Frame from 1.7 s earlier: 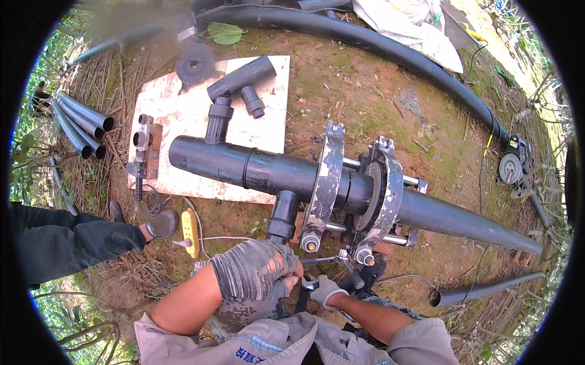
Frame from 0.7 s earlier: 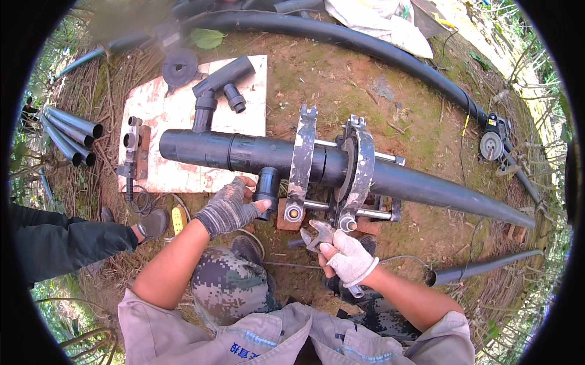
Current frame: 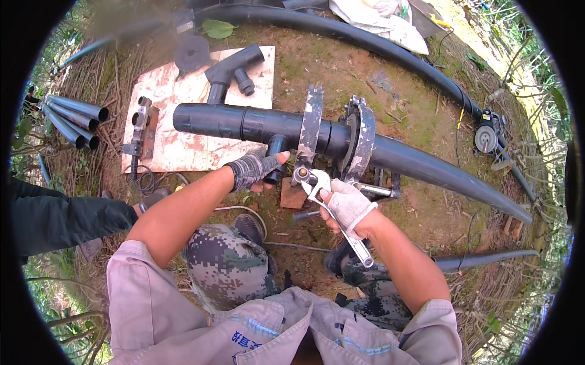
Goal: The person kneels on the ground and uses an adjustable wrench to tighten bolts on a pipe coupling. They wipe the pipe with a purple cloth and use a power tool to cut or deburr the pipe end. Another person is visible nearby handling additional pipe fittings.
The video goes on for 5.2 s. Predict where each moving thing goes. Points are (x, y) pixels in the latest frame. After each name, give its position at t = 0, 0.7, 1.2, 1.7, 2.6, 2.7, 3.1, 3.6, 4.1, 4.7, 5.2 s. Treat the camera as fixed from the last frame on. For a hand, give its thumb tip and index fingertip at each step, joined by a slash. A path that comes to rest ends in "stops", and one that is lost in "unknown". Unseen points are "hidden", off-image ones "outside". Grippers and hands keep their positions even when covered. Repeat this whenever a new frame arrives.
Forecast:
silver adjustable wrench: (335, 217) (336, 208) (294, 228) (326, 232) (310, 226) (283, 224) (326, 232) (340, 217) (316, 227) (335, 220) (340, 216)
left hand: (291, 154)/(278, 167) (299, 147)/(286, 152) (291, 138)/(282, 149) (286, 133)/(287, 147) (282, 136)/(283, 148) (278, 137)/(280, 149) (280, 132)/(286, 144) (287, 135)/(290, 147) (285, 135)/(287, 149) stops
right hand: (321, 193)/(322, 199) (318, 181)/(320, 188) (304, 187)/(299, 196) (311, 199)/(308, 206) (307, 187)/(303, 194) (298, 189)/(291, 196) (317, 197)/(313, 205) (324, 188)/(322, 195) (315, 188)/(310, 197) (319, 190)/(320, 199) (321, 187)/(319, 195)

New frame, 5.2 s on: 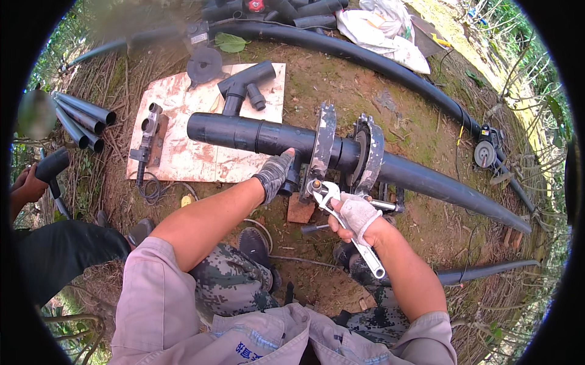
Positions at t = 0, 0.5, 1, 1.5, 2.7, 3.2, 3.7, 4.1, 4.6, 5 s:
silver adjustable wrench: (349, 228) (348, 218) (347, 211) (349, 212) (312, 239) (337, 225) (322, 242) (349, 219) (322, 237) (357, 216)
left hand: (292, 150)/(296, 161) (291, 150)/(295, 162) (291, 152)/(294, 163) (292, 149)/(295, 161) (293, 150)/(296, 162) (295, 150)/(295, 160) (295, 151)/(297, 160) (302, 147)/(302, 160) stops
right hand: (331, 200)/(329, 207) (327, 198)/(331, 202) (326, 196)/(337, 196) (329, 199)/(338, 199) (312, 229)/(304, 235) (330, 217)/(325, 225) (320, 233)/(313, 239) (344, 211)/(339, 220) (324, 226)/(316, 231) (352, 210)/(346, 218)

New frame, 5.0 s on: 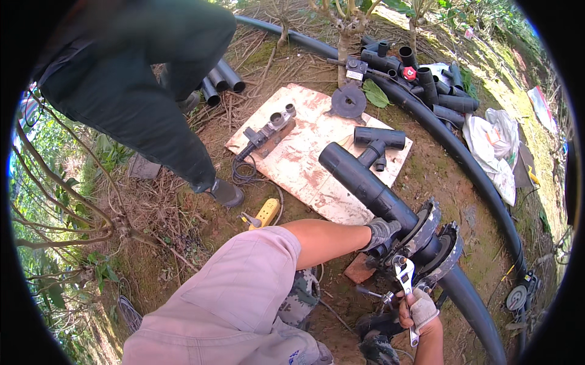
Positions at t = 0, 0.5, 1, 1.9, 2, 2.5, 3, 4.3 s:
silver adjustable wrench: (409, 299) (365, 288) (395, 304) (378, 302) (391, 303) (396, 297) (366, 291) (407, 296)
steel clamp nut: (400, 261) (394, 261) (391, 259) (388, 257) (388, 256) (388, 259) (391, 257) (399, 260)
left hand: (401, 224)/(394, 233) (397, 222)/(390, 234) (391, 224)/(386, 230) (388, 221)/(384, 231) (390, 223)/(386, 231) (391, 224)/(386, 232) (396, 223)/(390, 232) (403, 221)/(398, 234)
right hand: (410, 293)/(400, 297) (378, 281)/(368, 282) (394, 295)/(385, 300) (382, 293)/(371, 296) (394, 294)/(384, 301) (396, 289)/(386, 293) (392, 267)/(381, 271) (402, 272)/(401, 279)

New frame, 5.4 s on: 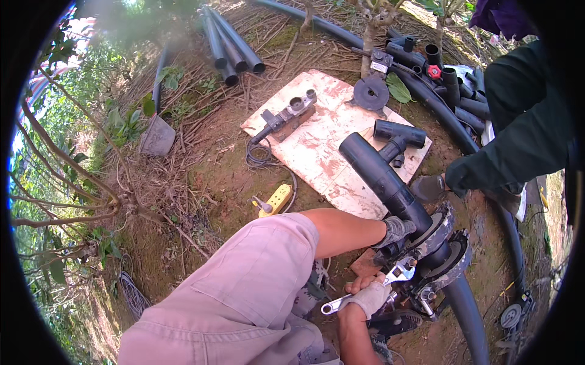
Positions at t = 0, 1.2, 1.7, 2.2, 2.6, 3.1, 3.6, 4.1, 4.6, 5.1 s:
silver adjustable wrench: (373, 288) (371, 293) (399, 304) (391, 300) (364, 291) (401, 295) (392, 299) (360, 279) (406, 299) (412, 304)
steel clamp nut: (410, 263) (405, 261) (406, 260) (401, 259) (400, 257) (400, 257) (401, 258) (391, 249) (402, 257) (403, 260)
left hand: (417, 225)/(411, 237) (409, 223)/(400, 232) (412, 223)/(404, 232) (412, 221)/(405, 231) (406, 220)/(397, 228) (405, 220)/(396, 230) (405, 218)/(397, 230) (396, 211)/(394, 223) (404, 217)/(396, 230) (407, 219)/(398, 230)
right hand: (385, 278)/(377, 278) (378, 283)/(371, 281) (400, 297)/(391, 298) (391, 292)/(385, 291) (370, 279)/(366, 279) (401, 293)/(394, 290) (388, 293)/(385, 290) (365, 272)/(366, 271) (405, 295)/(396, 292) (408, 300)/(400, 296)

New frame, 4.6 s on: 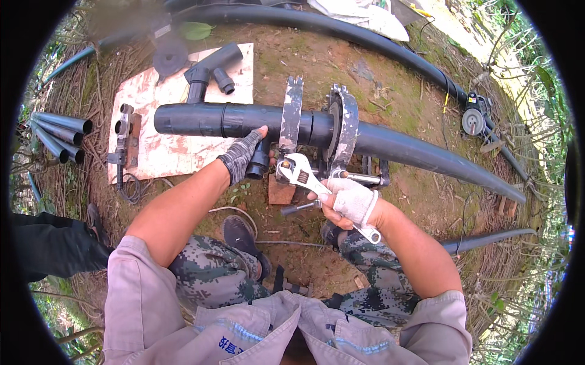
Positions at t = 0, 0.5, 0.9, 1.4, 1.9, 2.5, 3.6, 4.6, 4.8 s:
silver adjustable wrench: (329, 198) (340, 198) (330, 198) (327, 200) (315, 214) (312, 227) (316, 242) stops
left hand: (266, 126)/(271, 142) (267, 126)/(272, 141) (267, 126)/(272, 142) (268, 127)/(271, 142) (272, 125)/(272, 143) (270, 133)/(263, 149) (122, 137)/(122, 142) (139, 116)/(140, 117) (130, 125)/(133, 129)
right hand: (320, 197)/(312, 200) (327, 200)/(319, 200) (322, 210)/(315, 202) (325, 216)/(317, 205) (309, 227)/(304, 216) (303, 237)/(305, 230) (349, 213)/(351, 197) (290, 225)/(292, 217) (290, 219)/(293, 219)

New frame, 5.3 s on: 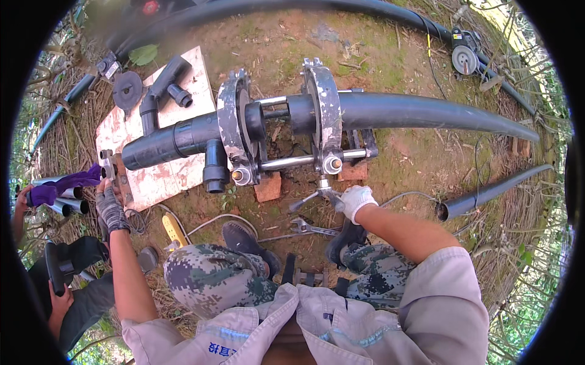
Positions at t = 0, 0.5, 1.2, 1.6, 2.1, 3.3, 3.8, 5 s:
silver adjustable wrench: (316, 229) (316, 229) (316, 229) (316, 229) (315, 228) (388, 181) (390, 182) (393, 164)
purple cloth: (62, 186) (64, 212) (123, 198) (266, 240) (214, 198) (250, 210) (254, 212) (257, 210)
three-spoke metal crank handle: (324, 190) (335, 191) (335, 187) (332, 187) (338, 189) stops
paint-chipped metal ring clamp: (327, 111) (343, 112) (344, 113) (338, 113) (347, 116) stops
left hand: (106, 181)/(107, 180) (76, 217)/(74, 209) (93, 223)/(92, 200) (265, 294)/(261, 239) (234, 274)/(217, 207) (251, 251)/(244, 212) (256, 252)/(248, 214) (262, 257)/(250, 216)
right hand: (345, 203)/(349, 204) (345, 214)/(346, 209) (361, 178)/(367, 183) (342, 174)/(345, 176) (321, 236)/(323, 228) (371, 186)/(376, 175) (367, 187)/(376, 176) (379, 168)/(387, 163)

